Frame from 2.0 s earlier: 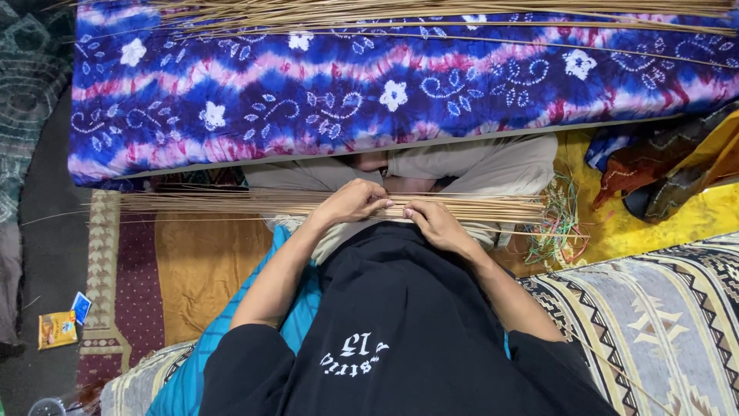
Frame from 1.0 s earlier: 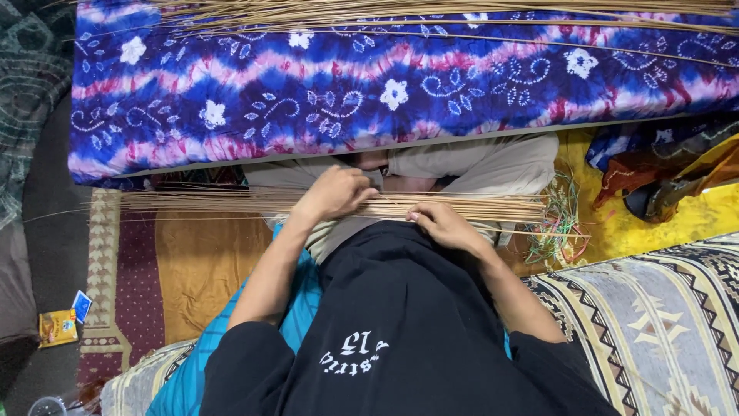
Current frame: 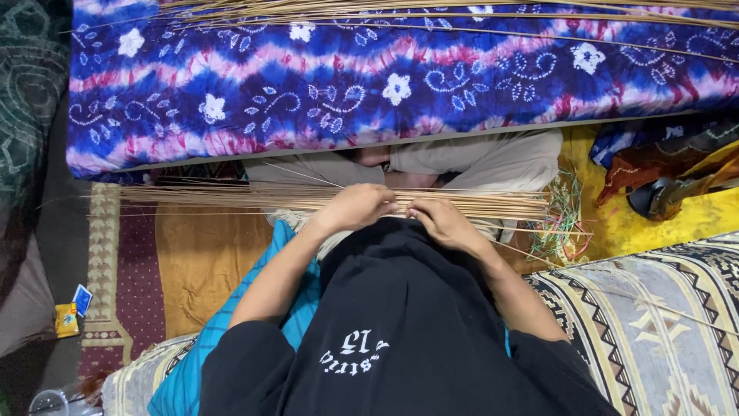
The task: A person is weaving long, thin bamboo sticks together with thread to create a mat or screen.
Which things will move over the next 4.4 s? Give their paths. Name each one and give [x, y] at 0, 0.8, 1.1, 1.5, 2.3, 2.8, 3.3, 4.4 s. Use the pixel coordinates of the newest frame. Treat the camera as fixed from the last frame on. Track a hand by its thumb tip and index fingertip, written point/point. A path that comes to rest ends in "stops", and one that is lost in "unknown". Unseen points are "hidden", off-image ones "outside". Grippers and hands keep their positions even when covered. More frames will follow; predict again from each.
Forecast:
single thin bamboo stick: [433, 217] [415, 209] [410, 192] [409, 190] [409, 186] [408, 186] [397, 184] [366, 194]
left hand: [393, 206]/[389, 207] [391, 204]/[390, 209] [382, 189]/[377, 195] [372, 185]/[369, 190] [377, 183]/[368, 189] [382, 183]/[371, 186] [385, 183]/[373, 187] [396, 198]/[387, 204]
right hand: [412, 211]/[406, 215] [418, 210]/[411, 213] [427, 201]/[418, 201] [441, 199]/[433, 199] [442, 194]/[435, 195] [439, 195]/[432, 194] [446, 193]/[439, 194] [434, 200]/[430, 204]

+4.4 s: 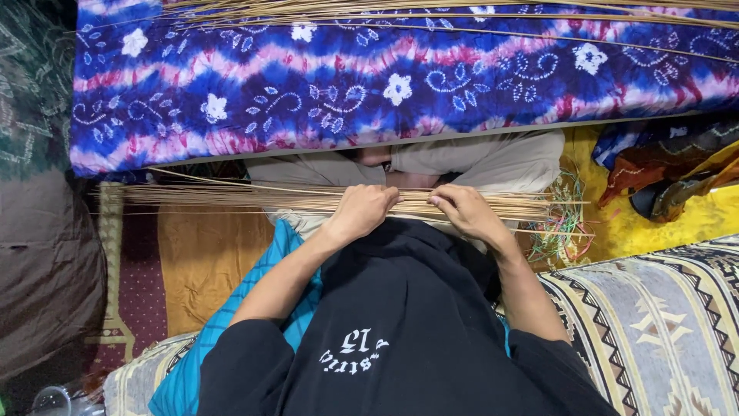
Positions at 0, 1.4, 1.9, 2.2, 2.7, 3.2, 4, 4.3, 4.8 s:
single thin bamboo stick: [367, 193] [318, 199] [323, 204] [305, 205] [316, 204] [288, 198] [341, 192] [341, 188] [341, 185]
left hand: [397, 197]/[388, 203] [391, 197]/[383, 204] [401, 194]/[392, 202] [394, 196]/[385, 204] [401, 192]/[391, 201] [387, 191]/[379, 198] [404, 197]/[398, 204] [407, 195]/[399, 200] [385, 179]/[371, 193]
right hand: [435, 199]/[431, 203] [453, 195]/[451, 200] [437, 191]/[435, 192] [451, 193]/[450, 195] [436, 192]/[434, 194] [463, 189]/[462, 189] [424, 203]/[419, 201] [429, 197]/[421, 195] [440, 193]/[432, 190]

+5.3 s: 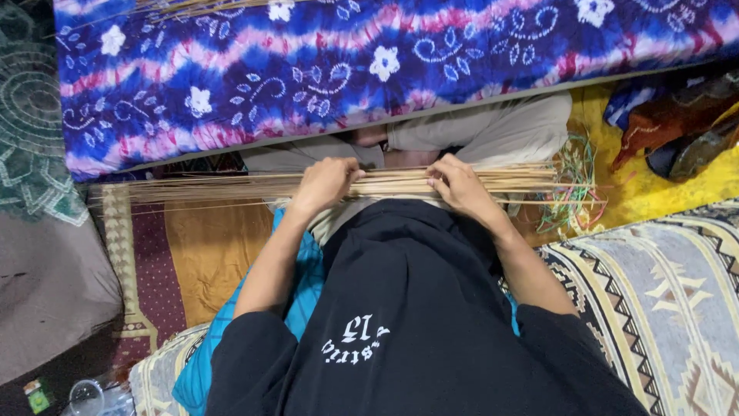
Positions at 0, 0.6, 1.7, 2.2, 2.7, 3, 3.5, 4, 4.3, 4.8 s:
woven bundle of bamboo sticks: [337, 185] [350, 186] [390, 186] [380, 175] [295, 206] stops
single thin bamboo stick: outside outside outside outside outside outside outside [438, 6] [402, 12] [307, 88]
left hand: [359, 174]/[354, 178] [353, 179]/[331, 174] [528, 191]/[547, 154] [525, 201]/[551, 167] [408, 121]/[407, 94] [338, 78]/[330, 46] [331, 76]/[317, 51] [312, 64]/[306, 62] [304, 64]/[302, 62] [270, 119]/[271, 124]
right hand: [431, 183]/[426, 176] [427, 189]/[425, 181] [597, 156]/[599, 163] [582, 160]/[613, 156] [466, 87]/[480, 71] [432, 77]/[438, 41] [434, 57]/[434, 51] [430, 55]/[439, 56] [420, 53]/[428, 53] [423, 110]/[415, 106]

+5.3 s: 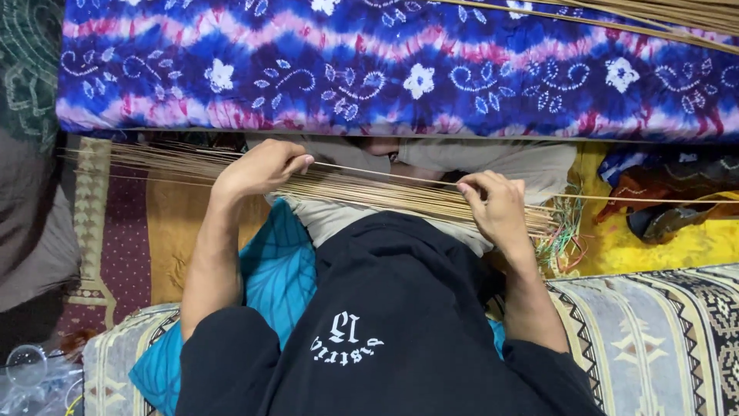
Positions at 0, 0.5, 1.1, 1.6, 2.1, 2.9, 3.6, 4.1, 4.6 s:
single thin bamboo stick: [462, 185] [412, 201] [406, 188] [397, 185] [399, 185] [375, 186] [358, 186] [348, 192] [336, 186]
left hand: [307, 158]/[297, 177] [271, 163]/[268, 176] [364, 171]/[354, 182] [349, 168]/[335, 177] [361, 180]/[341, 177] [393, 193]/[397, 193] [393, 185]/[394, 188] [401, 190]/[403, 194] [381, 186]/[375, 190]
right hand: [460, 186]/[458, 186] [421, 212]/[415, 205] [444, 198]/[435, 195] [461, 203]/[449, 202] [459, 203]/[447, 203] [432, 199]/[424, 195] [431, 192]/[426, 188] [424, 193]/[420, 188] [451, 196]/[445, 193]

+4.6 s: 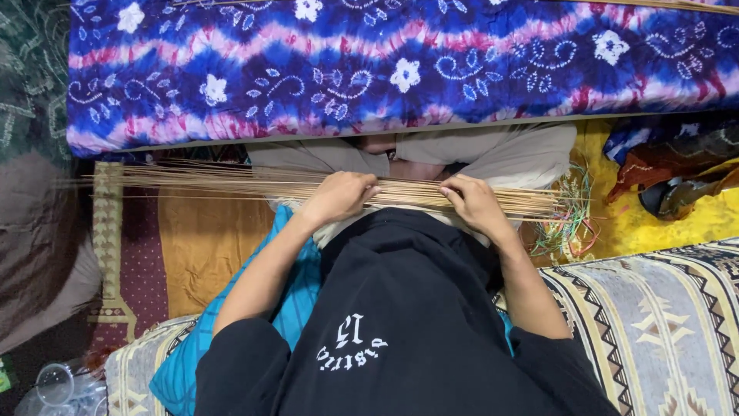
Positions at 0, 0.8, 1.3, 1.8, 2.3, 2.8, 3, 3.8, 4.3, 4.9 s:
single thin bamboo stick: [323, 187] [313, 179] [297, 191] [308, 188] [312, 185] [312, 185] [305, 183] [296, 181] [302, 179] [308, 178]
left hand: [374, 187]/[369, 191] [391, 193]/[384, 195] [391, 197]/[389, 200] [388, 195]/[386, 199] [390, 194]/[382, 200] [383, 192]/[374, 197] [373, 191]/[365, 198] [364, 187]/[355, 195] [378, 187]/[372, 194] [385, 181]/[374, 189]
right hand: [445, 193]/[438, 190] [428, 197]/[425, 194] [417, 199]/[415, 198] [423, 198]/[421, 198] [411, 194]/[411, 195] [416, 190]/[419, 190] [418, 189]/[420, 192] [446, 191]/[447, 193] [413, 188]/[416, 188] [426, 181]/[428, 181]

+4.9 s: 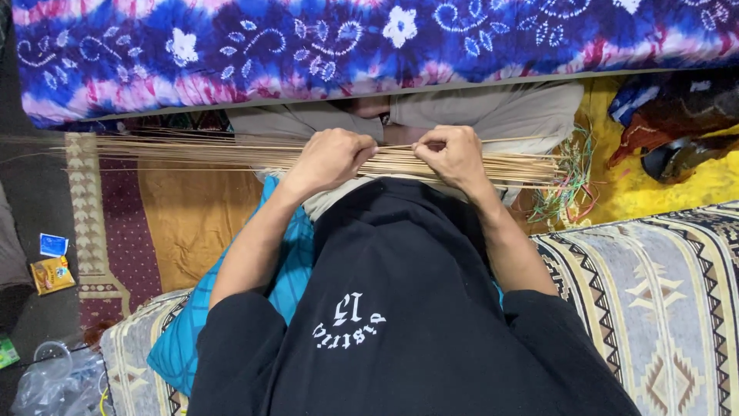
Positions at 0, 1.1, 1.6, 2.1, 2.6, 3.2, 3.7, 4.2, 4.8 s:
single thin bamboo stick: [289, 149] [286, 154] [281, 143] [269, 164] [268, 160] [320, 155] [323, 159] [324, 160] hidden
left hand: [372, 150]/[361, 159] [386, 155]/[381, 162] [358, 144]/[360, 147] [396, 153]/[395, 155] [395, 157]/[393, 158] [374, 151]/[379, 151] [372, 162]/[374, 166] [383, 165]/[384, 163] [396, 132]/[387, 133]
right hand: [416, 149]/[418, 148] [416, 154]/[415, 154] [466, 147]/[460, 142] [419, 149]/[424, 150] [431, 163]/[431, 159] [467, 157]/[464, 154] [436, 165]/[434, 162] [473, 165]/[470, 163] [483, 115]/[477, 122]

